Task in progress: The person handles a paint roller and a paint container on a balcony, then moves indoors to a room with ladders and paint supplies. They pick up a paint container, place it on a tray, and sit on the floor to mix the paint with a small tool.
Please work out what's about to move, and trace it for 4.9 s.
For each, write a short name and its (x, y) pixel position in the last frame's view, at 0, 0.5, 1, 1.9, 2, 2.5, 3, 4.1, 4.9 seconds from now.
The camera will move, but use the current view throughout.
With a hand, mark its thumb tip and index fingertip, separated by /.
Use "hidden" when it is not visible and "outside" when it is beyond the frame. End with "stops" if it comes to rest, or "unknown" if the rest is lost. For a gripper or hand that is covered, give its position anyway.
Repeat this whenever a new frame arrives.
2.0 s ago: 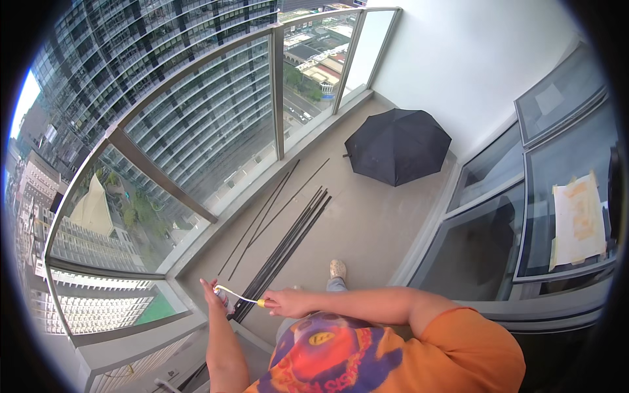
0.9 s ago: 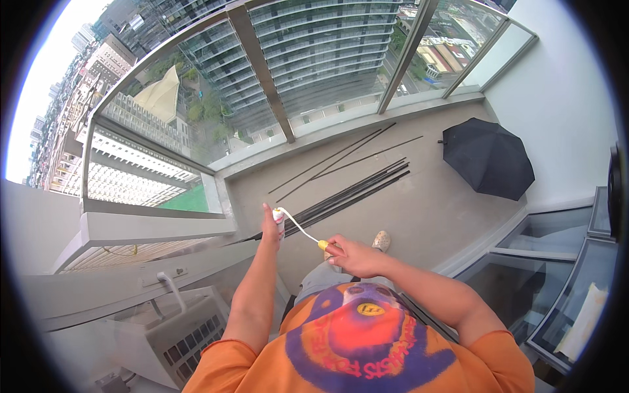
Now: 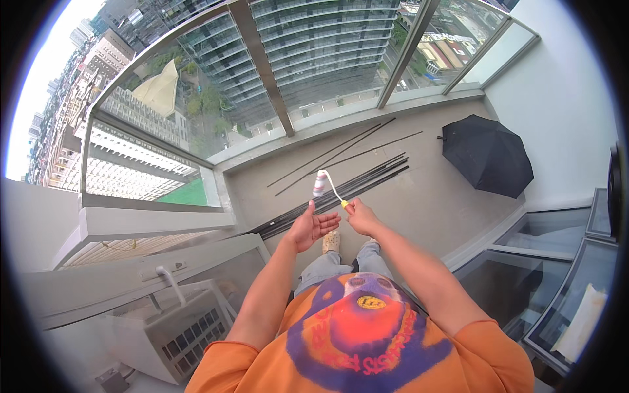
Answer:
white striped paint roller sleeve: (319, 185) (292, 201) (322, 179) (325, 186) (305, 196) (342, 172) (321, 188) (313, 171) (321, 172)
paint roller frame with red and yellow handle: (339, 196) (316, 221) (343, 193) (345, 197) (330, 208) (359, 188) (354, 209) (364, 215) (368, 215)
left hand: (301, 200)/(326, 211) (282, 194)/(290, 197) (293, 195)/(307, 211) (283, 204)/(289, 216) (285, 202)/(287, 208) (316, 211)/(345, 227) (253, 201)/(287, 192) (307, 192)/(297, 166) (314, 189)/(313, 175)
right hand: (343, 220)/(349, 209) (334, 245)/(335, 230) (353, 213)/(357, 203) (352, 219)/(357, 207) (343, 231)/(346, 217) (361, 207)/(367, 194) (365, 229)/(368, 225) (393, 239)/(374, 246) (402, 238)/(380, 248)

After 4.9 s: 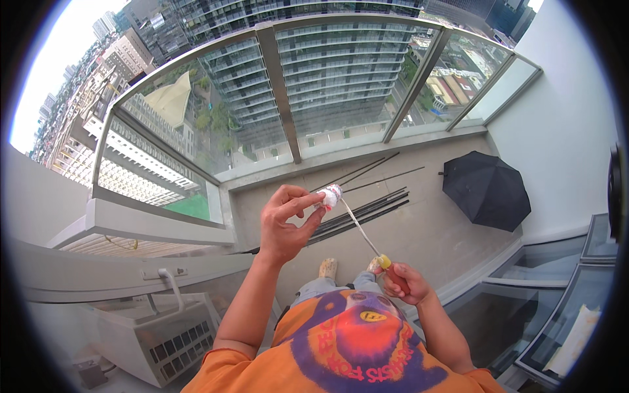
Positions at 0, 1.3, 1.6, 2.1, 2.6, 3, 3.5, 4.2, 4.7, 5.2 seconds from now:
white striped paint roller sleeve: (328, 197) (342, 199) (339, 180) (341, 178) (343, 176) (365, 197) (394, 250) (391, 251) (392, 256) (398, 263)
paint roller frame with red and yellow handle: (368, 241) (382, 246) (379, 241) (371, 244) (372, 249) (384, 254) (373, 284) (352, 260) (349, 261) (358, 270)
left hand: (321, 211)/(322, 199) (327, 213)/(322, 205) (326, 201)/(318, 181) (330, 189)/(326, 176) (341, 195)/(335, 165) (370, 220)/(358, 197) (393, 270)/(389, 235) (381, 266)/(374, 239) (380, 267)/(373, 242) (387, 273)/(382, 249)
right hand: (398, 263)/(376, 272) (411, 273)/(387, 278) (413, 269)/(384, 280) (410, 274)/(381, 288) (417, 277)/(386, 298) (413, 266)/(418, 219) (411, 256)/(411, 233) (388, 255)/(397, 241) (389, 256)/(399, 249) (400, 258)/(406, 256)

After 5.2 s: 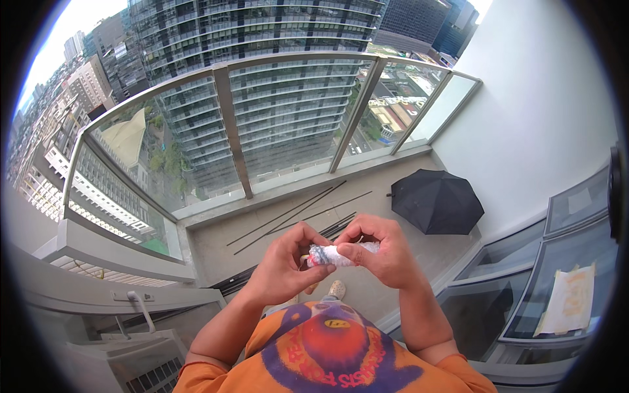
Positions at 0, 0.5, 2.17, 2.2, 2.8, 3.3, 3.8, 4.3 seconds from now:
white striped paint roller sleeve: (339, 254) (338, 256) (329, 243) (328, 243) (306, 204) (286, 199) (236, 231) (260, 198)
paint roller frame with red and yellow handle: (305, 264) (306, 265) (311, 268) (310, 268) (331, 255) (327, 261) (286, 269) (294, 234)
left hand: (332, 266)/(323, 246) (333, 267)/(323, 249) (317, 242)/(315, 228) (316, 241)/(315, 228) (278, 202)/(289, 209) (258, 196)/(278, 197) (211, 175)/(236, 169) (214, 197)/(232, 196)
right hand: (338, 247)/(345, 247) (338, 245)/(346, 248) (362, 229)/(345, 234) (363, 229)/(345, 233) (334, 259)/(324, 247) (367, 293)/(342, 280) (319, 291)/(307, 273) (314, 259)/(308, 246)

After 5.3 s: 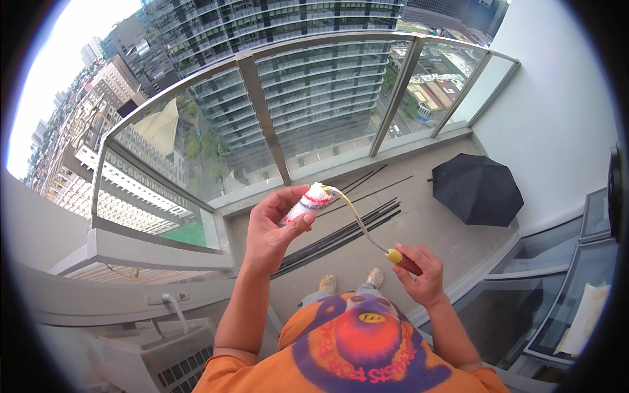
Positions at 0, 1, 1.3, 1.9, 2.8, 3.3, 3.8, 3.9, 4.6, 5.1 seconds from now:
white striped paint roller sleeve: (308, 203) (340, 253) (347, 259) (348, 263) (364, 276) (373, 239) (542, 214) (527, 242) (521, 193) (434, 195)
paint roller frame with red and yellow handle: (367, 234) (375, 263) (381, 273) (387, 277) (421, 241) (348, 218) (323, 228) (295, 246) (281, 271) (301, 260)
left hand: (314, 216)/(307, 189) (333, 270)/(325, 250) (351, 275)/(346, 257) (354, 271)/(355, 242) (374, 292)/(380, 275) (374, 228)/(382, 225) (348, 245)/(338, 240) (317, 259)/(307, 257) (290, 280)/(278, 270) (297, 269)/(297, 270)
right hand: (396, 266)/(399, 246) (361, 270)/(355, 261) (362, 276)/(358, 265) (369, 280)/(368, 274) (437, 228)/(406, 235) (380, 256)/(388, 219) (527, 227)/(524, 188) (500, 237)/(504, 212) (502, 213)/(504, 196) (436, 204)/(433, 204)

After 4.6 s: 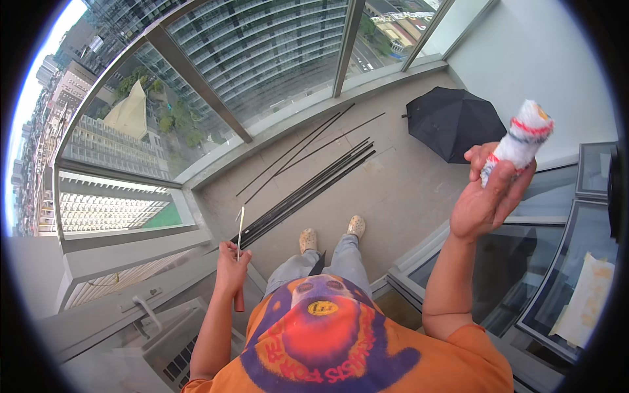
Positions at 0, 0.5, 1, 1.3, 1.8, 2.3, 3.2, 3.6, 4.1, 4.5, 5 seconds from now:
white striped paint roller sleeve: (518, 143) (398, 138) (378, 188) (390, 180) (416, 218) (373, 195) (359, 222) (356, 217) (361, 223) (368, 233) (352, 367)
paint roller frame with red and yellow handle: (239, 246) (254, 232) (254, 227) (268, 222) (287, 221) (265, 210) (327, 213) (311, 194) (320, 192) (302, 192) (236, 206)
left hand: (248, 254)/(236, 245) (251, 243)/(253, 242) (253, 241)/(256, 246) (265, 235)/(267, 245) (281, 236)/(277, 244) (277, 227)/(274, 237) (354, 249)/(353, 234) (342, 211)/(345, 226) (349, 214)/(351, 232) (322, 209)/(341, 230) (244, 219)/(265, 266)
right hand: (492, 170)/(493, 144) (400, 151)/(399, 149) (379, 193)/(383, 185) (383, 187)/(393, 168) (427, 223)/(420, 198) (395, 180)/(378, 191) (378, 190)/(344, 212) (376, 189)/(340, 212) (382, 192)/(339, 216) (391, 198)/(352, 216) (424, 340)/(337, 352)

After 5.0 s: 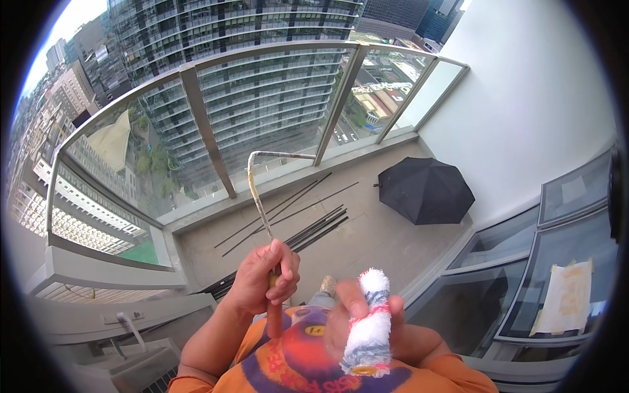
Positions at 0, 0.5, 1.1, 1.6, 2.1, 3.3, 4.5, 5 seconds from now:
white striped paint roller sleeve: (370, 324) (397, 236) (405, 230) (423, 217) (413, 215) (417, 253) (341, 319) (336, 329)
paint roller frame with red and yellow handle: (267, 228) (278, 247) (296, 260) (307, 267) (282, 257) (291, 268) (310, 316) (296, 272)
left hand: (272, 239)/(285, 275) (274, 262)/(284, 308) (295, 280)/(301, 319) (309, 286)/(301, 313) (287, 272)/(290, 301) (301, 292)/(299, 318) (312, 284)/(333, 285) (335, 318)/(353, 275)
right hand: (413, 293)/(357, 314) (425, 230)/(400, 221) (430, 234)/(409, 214) (395, 246)/(420, 215) (383, 238)/(410, 213) (451, 258)/(425, 260) (338, 333)/(326, 314) (310, 335)/(302, 313)

